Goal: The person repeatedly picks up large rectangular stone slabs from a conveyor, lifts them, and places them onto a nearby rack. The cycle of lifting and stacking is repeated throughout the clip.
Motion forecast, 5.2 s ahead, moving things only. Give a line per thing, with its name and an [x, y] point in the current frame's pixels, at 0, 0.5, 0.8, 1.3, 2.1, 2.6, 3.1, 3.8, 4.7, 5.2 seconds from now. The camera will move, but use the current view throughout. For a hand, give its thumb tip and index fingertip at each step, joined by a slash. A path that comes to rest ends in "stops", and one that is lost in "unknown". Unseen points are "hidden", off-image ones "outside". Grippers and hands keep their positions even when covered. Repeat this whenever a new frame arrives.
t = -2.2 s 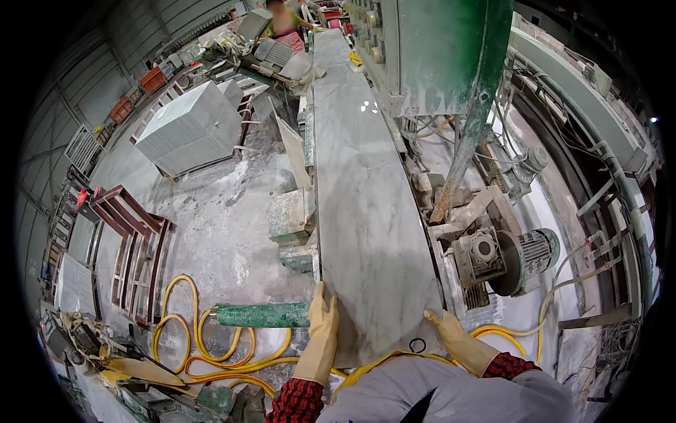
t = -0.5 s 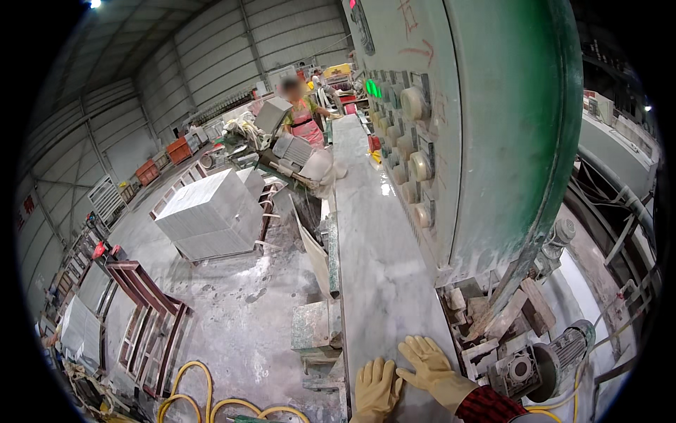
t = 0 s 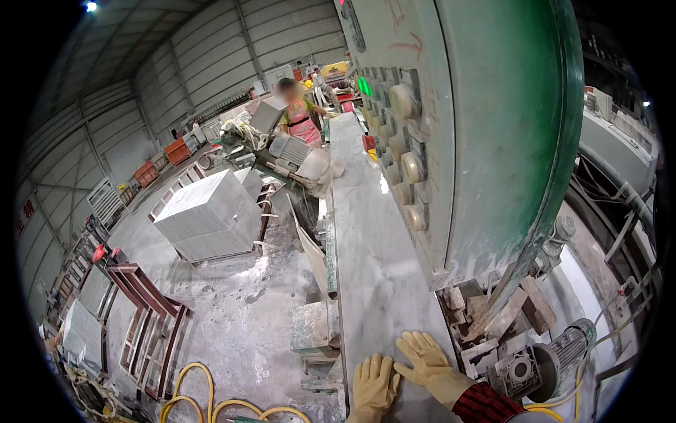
grey-white marble slab: [390, 330] [390, 326] [388, 323] [393, 342] [394, 380] [392, 380] [360, 399] stops
left hand: [398, 375]/[389, 359] [397, 370]/[390, 353] [395, 365]/[389, 349] [399, 390]/[395, 376] outside outside unknown
right hand: [397, 366]/[400, 341] [397, 360]/[399, 335] [395, 354]/[398, 330] outside/[413, 409] outside/[367, 420] [471, 401]/[459, 395] outside unknown

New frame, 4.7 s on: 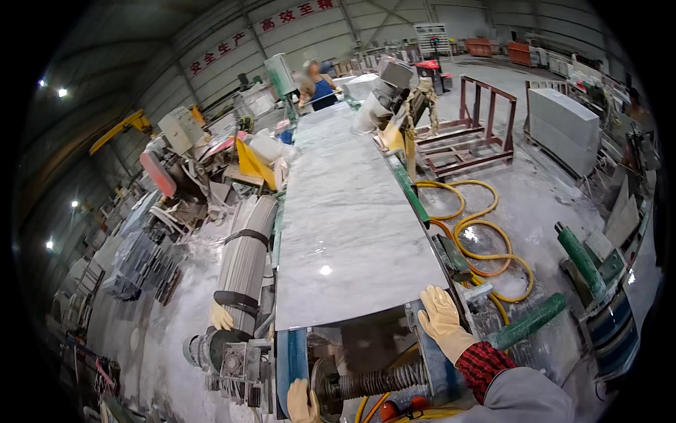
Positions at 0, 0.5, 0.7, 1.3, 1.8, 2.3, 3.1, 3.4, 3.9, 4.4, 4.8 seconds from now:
left hand: [316, 391]/[306, 378] [317, 328]/[308, 314] [316, 330]/[307, 316] [316, 317]/[308, 304] [365, 178]/[346, 154] [326, 258]/[315, 247] [320, 240]/[292, 200] [312, 324]/[302, 307] [308, 334]/[301, 321] [310, 332]/[304, 320] [308, 336]/[301, 325]
right hand: [423, 312]/[427, 291] [432, 308]/[434, 292] [432, 312]/[435, 293] [435, 312]/[437, 292] [435, 315]/[438, 296] [429, 316]/[432, 297] [432, 319]/[436, 299] [433, 320]/[436, 300] [434, 323]/[438, 303] [437, 314]/[440, 297] [436, 313]/[437, 296]

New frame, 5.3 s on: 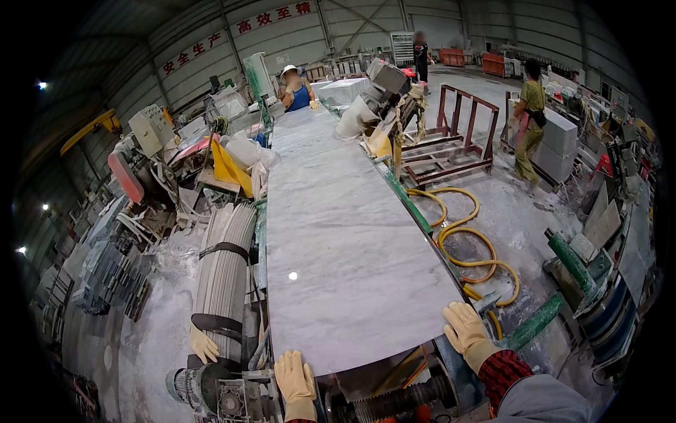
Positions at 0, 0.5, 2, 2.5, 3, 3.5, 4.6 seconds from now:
left hand: [307, 366]/[297, 353] [308, 367]/[298, 356] [310, 371]/[299, 359] [306, 372]/[295, 360] [307, 375]/[297, 364] stops
right hand: [448, 328]/[448, 312] [448, 328]/[448, 313] [449, 332]/[450, 318] [447, 336]/[449, 320] [450, 337]/[451, 321] [451, 338]/[452, 322] [453, 341]/[455, 326]

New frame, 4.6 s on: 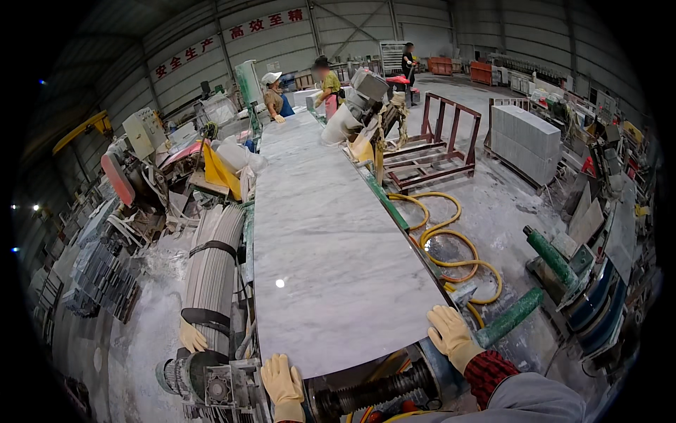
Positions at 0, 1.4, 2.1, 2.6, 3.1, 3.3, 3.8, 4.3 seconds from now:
left hand: [294, 369]/[283, 358] [294, 375]/[283, 363] [296, 375]/[284, 363] [297, 364]/[284, 348] [297, 347]/[285, 333] [298, 347]/[285, 333] [296, 350]/[284, 335] [298, 355]/[285, 339]
right hand: [431, 330]/[432, 315] [433, 335]/[433, 319] [431, 337]/[432, 322] [415, 330]/[420, 309] [406, 313]/[406, 291] [404, 302]/[405, 283] [403, 295]/[404, 274] [403, 288]/[404, 268]

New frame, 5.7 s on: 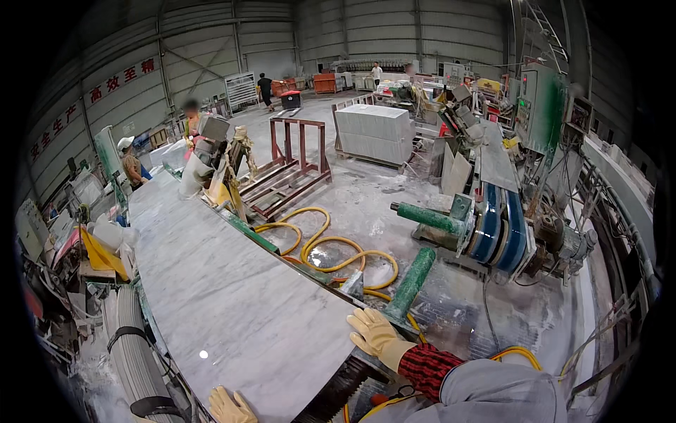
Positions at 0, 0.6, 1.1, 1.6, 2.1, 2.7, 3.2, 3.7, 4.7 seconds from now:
grey-white marble slab: [277, 347] [277, 347] [277, 347] [277, 347] [277, 347] [277, 347] [277, 347] [288, 362] [338, 379]
left hand: [237, 394]/[220, 390] [239, 395]/[222, 389] [240, 398]/[222, 392] [239, 400]/[222, 394] [240, 400]/[223, 394] [240, 401]/[224, 395] [243, 403]/[225, 397] [245, 405]/[229, 400] [276, 401]/[258, 383]
right hand: [353, 336]/[350, 319] [357, 336]/[355, 319] [356, 337]/[354, 321] [357, 338]/[354, 321] [361, 338]/[358, 322] [364, 340]/[361, 323] [365, 341]/[364, 325] [370, 347]/[371, 329] [368, 422]/[361, 419]

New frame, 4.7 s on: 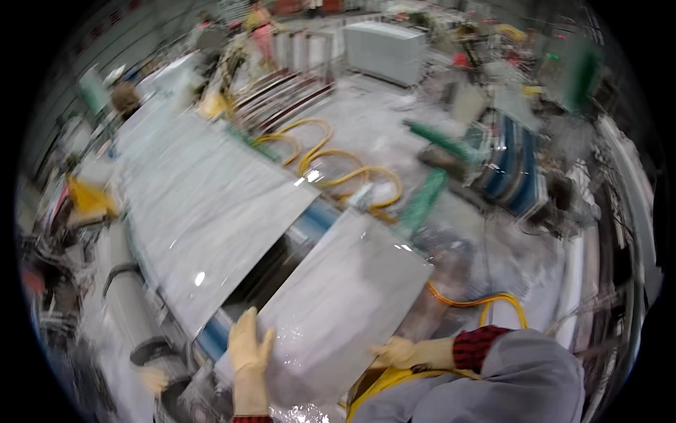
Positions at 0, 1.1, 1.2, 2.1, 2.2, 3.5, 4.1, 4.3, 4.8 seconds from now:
grey-white marble slab: [338, 307] [447, 170] [463, 169] [500, 199] [503, 194] [508, 147] [511, 138] [512, 136] [520, 145]
left hand: [273, 333]/[254, 314] [394, 201]/[380, 209] [420, 189]/[410, 197] [468, 193]/[458, 204] [468, 189]/[460, 200] [481, 171]/[483, 183] [484, 159]/[484, 161] [485, 157]/[486, 158] [485, 160]/[484, 172]
right hand: [367, 356]/[360, 351] [478, 210]/[466, 203] [495, 199]/[487, 192] [527, 220]/[521, 202] [530, 212]/[526, 198] [519, 200]/[508, 207] [518, 187]/[513, 188] [519, 183]/[514, 186] [523, 188]/[518, 188]

